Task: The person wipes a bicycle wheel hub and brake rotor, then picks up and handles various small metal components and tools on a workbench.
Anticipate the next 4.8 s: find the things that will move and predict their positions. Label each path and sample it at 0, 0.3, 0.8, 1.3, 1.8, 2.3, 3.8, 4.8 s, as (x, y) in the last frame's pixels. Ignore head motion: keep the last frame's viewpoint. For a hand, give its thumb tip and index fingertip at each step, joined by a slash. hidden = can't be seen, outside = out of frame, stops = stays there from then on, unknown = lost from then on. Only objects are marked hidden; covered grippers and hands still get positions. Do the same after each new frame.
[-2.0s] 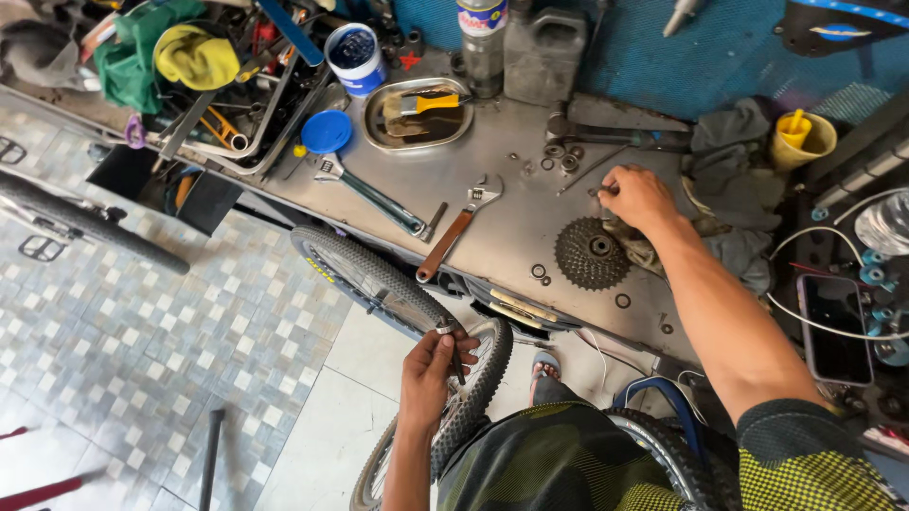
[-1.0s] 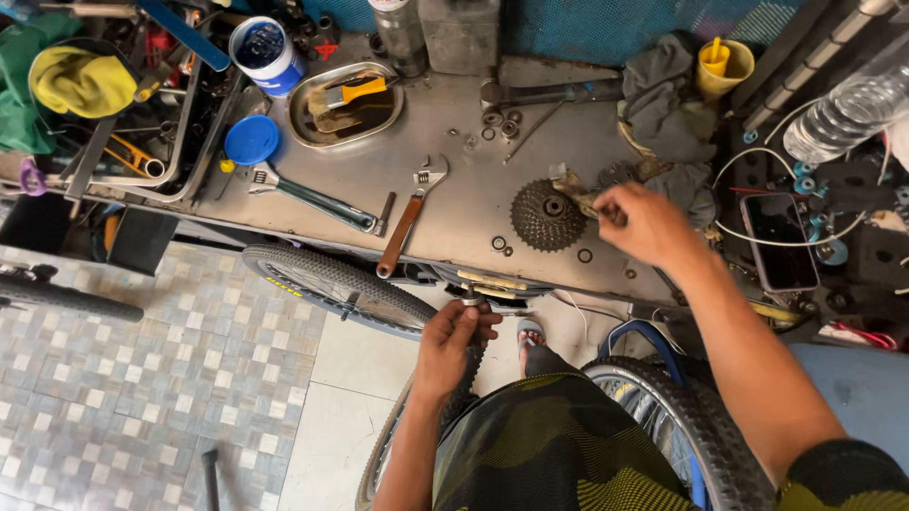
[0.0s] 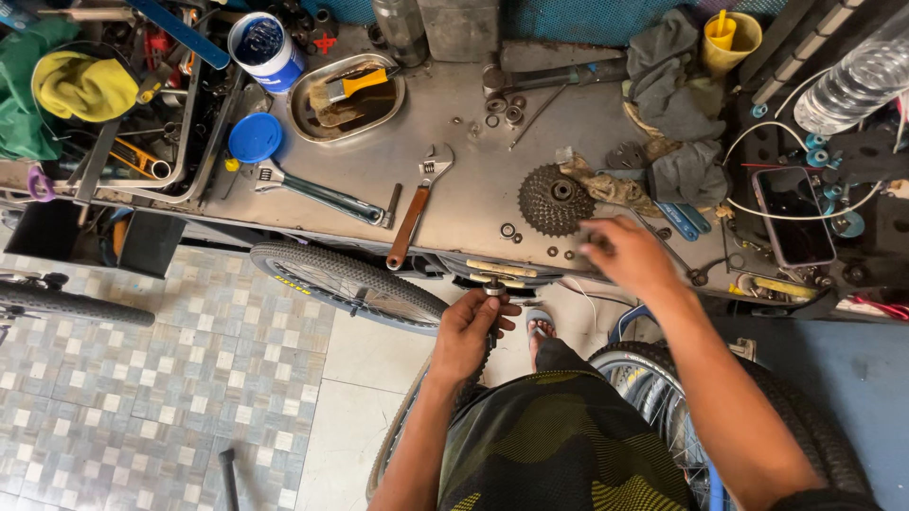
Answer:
metal hub axle with bearing: (493, 292) (486, 287) (498, 286) (468, 293) (464, 295) (471, 284) (490, 278) (489, 281)
left hand: (494, 301)/(507, 301) (488, 295)/(496, 299) (496, 296)/(497, 291) (468, 305)/(468, 302) (465, 306)/(458, 295) (463, 297)/(457, 282) (481, 289)/(477, 269) (479, 293)/(475, 274)
right hand: (585, 253)/(586, 232) (638, 269)/(654, 255) (623, 264)/(633, 250) (541, 252)/(529, 222) (524, 255)/(525, 243) (498, 288)/(487, 268) (541, 276)/(529, 216) (519, 301)/(515, 213)

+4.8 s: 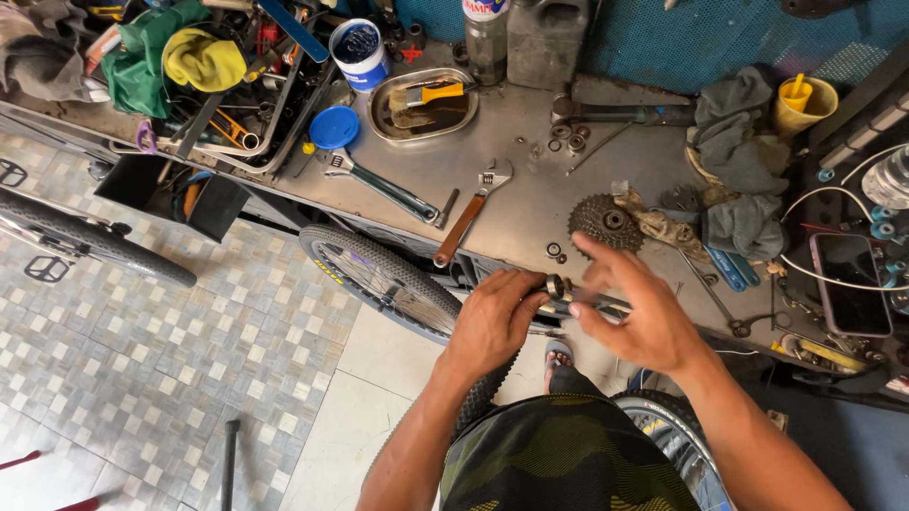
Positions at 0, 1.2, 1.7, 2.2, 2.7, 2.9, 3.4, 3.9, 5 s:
metal hub axle with bearing: (554, 287) (552, 290) (550, 283) (546, 282) (553, 287) (555, 294) (540, 329) (504, 298) (521, 288)
small dark spacer ring: (561, 258) (561, 258) (561, 258) (561, 258) (561, 258) (561, 258) (561, 258) (565, 260) (533, 286)
left hand: (543, 296)/(541, 278) (541, 301)/(542, 282) (542, 294)/(540, 274) (539, 293)/(536, 273) (542, 299)/(540, 280) (541, 307)/(538, 289) (531, 339)/(526, 324) (506, 310)/(501, 300) (512, 302)/(508, 285)
right hand: (581, 311)/(591, 226) (575, 289)/(585, 295) (585, 302)/(585, 230) (591, 301)/(602, 215) (582, 297)/(579, 252) (571, 308)/(571, 280) (552, 336)/(556, 325) (561, 265)/(577, 249) (541, 300)/(537, 276)

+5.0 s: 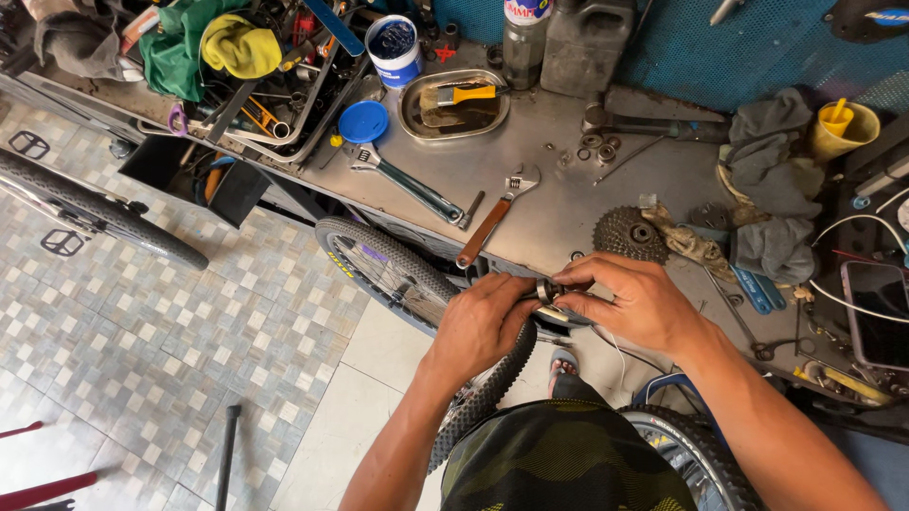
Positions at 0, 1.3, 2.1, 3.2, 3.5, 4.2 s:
metal hub axle with bearing: (544, 291) (568, 307) (560, 337) (572, 322) (569, 315) (573, 310)
left hand: (534, 304)/(531, 287) (556, 322)/(556, 300) (552, 347)/(552, 337) (561, 336)/(556, 318) (560, 329)/(559, 308) (564, 326)/(558, 307)
right hand: (564, 305)/(561, 280) (587, 328)/(589, 299) (582, 354)/(579, 324) (595, 320)/(595, 337) (587, 313)/(600, 329) (622, 328)/(639, 249)

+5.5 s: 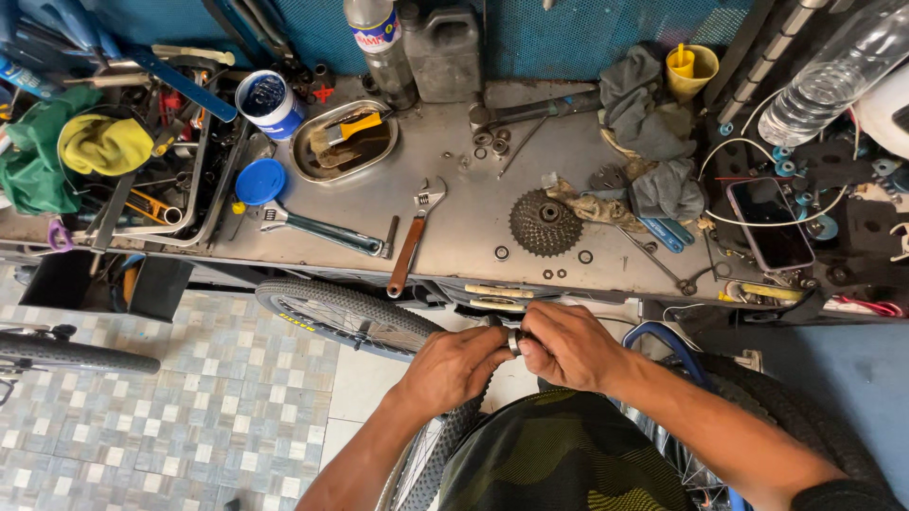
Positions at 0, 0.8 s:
metal hub axle with bearing: (513, 339) (495, 285)
small grey rag: (668, 190) (714, 141)
left hand: (509, 354)/(501, 343) (512, 293)/(494, 281)
right hand: (519, 342)/(531, 336) (728, 136)/(739, 116)

